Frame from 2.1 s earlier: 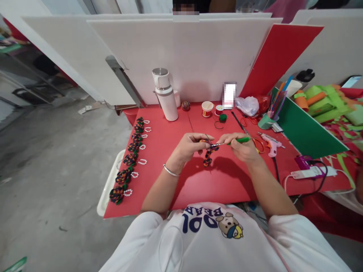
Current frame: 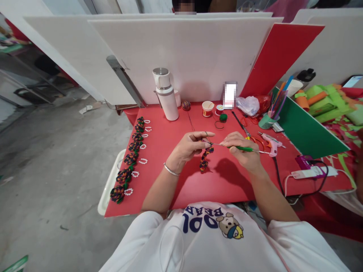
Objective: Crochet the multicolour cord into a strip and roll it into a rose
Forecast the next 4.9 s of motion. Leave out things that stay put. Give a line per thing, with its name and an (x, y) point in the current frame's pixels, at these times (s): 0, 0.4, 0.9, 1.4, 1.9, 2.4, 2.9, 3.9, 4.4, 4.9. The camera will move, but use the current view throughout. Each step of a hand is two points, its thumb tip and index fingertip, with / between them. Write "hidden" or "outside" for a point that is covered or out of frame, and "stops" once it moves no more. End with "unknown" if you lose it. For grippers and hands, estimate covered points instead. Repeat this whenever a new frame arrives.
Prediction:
green-handled crochet hook: (243, 148) (230, 155) (234, 153) (239, 152) (236, 148) (234, 151) (231, 152) (231, 146) (225, 156) (236, 154)
multicolour crocheted cord strip: (205, 157) (208, 157) (208, 153) (204, 155) (206, 155) (214, 151) (203, 153) (209, 154) (206, 151) (206, 154)
right hand: (227, 149)/(223, 146) (216, 148)/(213, 144) (218, 150)/(215, 144) (223, 153)/(219, 148) (227, 146)/(220, 144) (221, 148)/(216, 143) (216, 149)/(211, 146) (223, 145)/(216, 144) (214, 147)/(210, 141) (219, 151)/(215, 146)

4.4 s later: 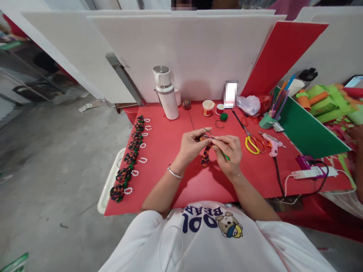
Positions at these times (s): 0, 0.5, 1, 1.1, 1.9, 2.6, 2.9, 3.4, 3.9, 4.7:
green-handled crochet hook: (225, 156) (236, 154) (240, 154) (242, 152) (243, 146) (224, 159) (234, 155) (239, 153) (231, 153) (238, 142)
left hand: (216, 140)/(212, 130) (212, 142)/(212, 134) (212, 144)/(212, 138) (212, 146)/(213, 139) (211, 144)/(213, 137) (217, 142)/(216, 134) (215, 144)/(215, 136) (212, 144)/(213, 138) (217, 144)/(215, 133) (213, 145)/(215, 139)
right hand: (214, 147)/(210, 141) (219, 151)/(215, 146) (222, 154)/(219, 149) (224, 153)/(221, 149) (228, 145)/(223, 144) (213, 149)/(210, 144) (218, 151)/(214, 146) (222, 154)/(218, 149) (218, 147)/(215, 144) (228, 143)/(222, 142)

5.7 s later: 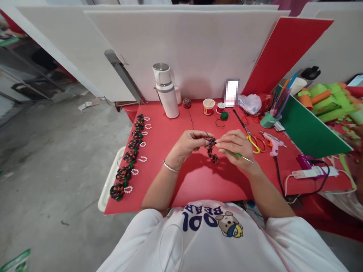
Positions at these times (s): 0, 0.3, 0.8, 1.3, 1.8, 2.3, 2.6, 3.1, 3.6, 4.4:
green-handled crochet hook: (237, 155) (241, 142) (232, 154) (237, 155) (243, 155) (237, 151) (230, 158) (243, 150) (235, 147) (237, 141)
left hand: (210, 143)/(214, 137) (211, 147)/(215, 140) (218, 142)/(215, 131) (215, 144)/(216, 133) (214, 145)/(216, 136) (218, 143)/(217, 130) (218, 141)/(216, 127) (213, 145)/(216, 135) (218, 143)/(217, 132) (215, 143)/(215, 136)
right hand: (218, 150)/(214, 148) (227, 144)/(220, 146) (220, 147)/(218, 142) (221, 150)/(218, 144) (225, 154)/(221, 150) (225, 146)/(220, 143) (217, 148)/(215, 142) (227, 151)/(224, 146) (229, 142)/(223, 139) (228, 142)/(221, 140)

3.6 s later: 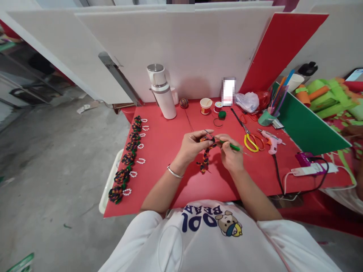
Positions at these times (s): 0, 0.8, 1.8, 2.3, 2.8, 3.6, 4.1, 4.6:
green-handled crochet hook: (233, 147) (234, 141) (231, 151) (228, 146) (228, 152) (239, 148) (237, 147) (239, 150)
left hand: (215, 143)/(214, 132) (211, 143)/(213, 136) (208, 142)/(209, 134) (209, 142)/(212, 133) (213, 140)/(211, 131) (209, 143)/(211, 137) (212, 142)/(211, 135) (209, 145)/(211, 137)
right hand: (226, 142)/(220, 139) (225, 142)/(218, 140) (214, 150)/(210, 147) (219, 142)/(214, 139) (215, 146)/(211, 142) (222, 149)/(217, 145) (221, 148)/(217, 146) (220, 151)/(217, 148)

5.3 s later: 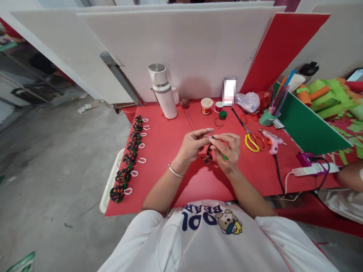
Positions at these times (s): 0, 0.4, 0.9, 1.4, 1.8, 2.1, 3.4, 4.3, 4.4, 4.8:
green-handled crochet hook: (224, 156) (238, 149) (243, 142) (227, 156) (238, 140) (235, 143) (223, 158) (235, 145) (238, 143) (235, 144)
right hand: (212, 146)/(209, 141) (221, 149)/(216, 145) (229, 145)/(222, 144) (215, 146)/(213, 141) (226, 144)/(220, 143) (220, 145)/(216, 144) (211, 147)/(208, 144) (219, 142)/(216, 142) (222, 140)/(218, 141) (222, 139)/(218, 138)

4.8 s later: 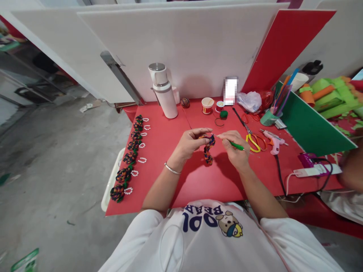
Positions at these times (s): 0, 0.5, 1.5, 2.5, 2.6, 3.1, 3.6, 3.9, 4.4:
green-handled crochet hook: (235, 145) (231, 151) (231, 144) (237, 144) (239, 143) (229, 152) (235, 149) (234, 146) (233, 143)
left hand: (211, 141)/(213, 131) (214, 142)/(214, 128) (209, 140)/(208, 129) (210, 146)/(213, 138) (210, 146)/(213, 139) (214, 140)/(214, 126) (212, 142)/(213, 125) (212, 143)/(214, 128) (210, 139)/(208, 124)
right hand: (222, 140)/(218, 139) (219, 144)/(215, 142) (218, 144)/(213, 143) (221, 144)/(218, 146) (222, 143)/(219, 146) (216, 145)/(213, 140) (221, 145)/(217, 140) (220, 144)/(216, 141) (219, 143)/(214, 139)

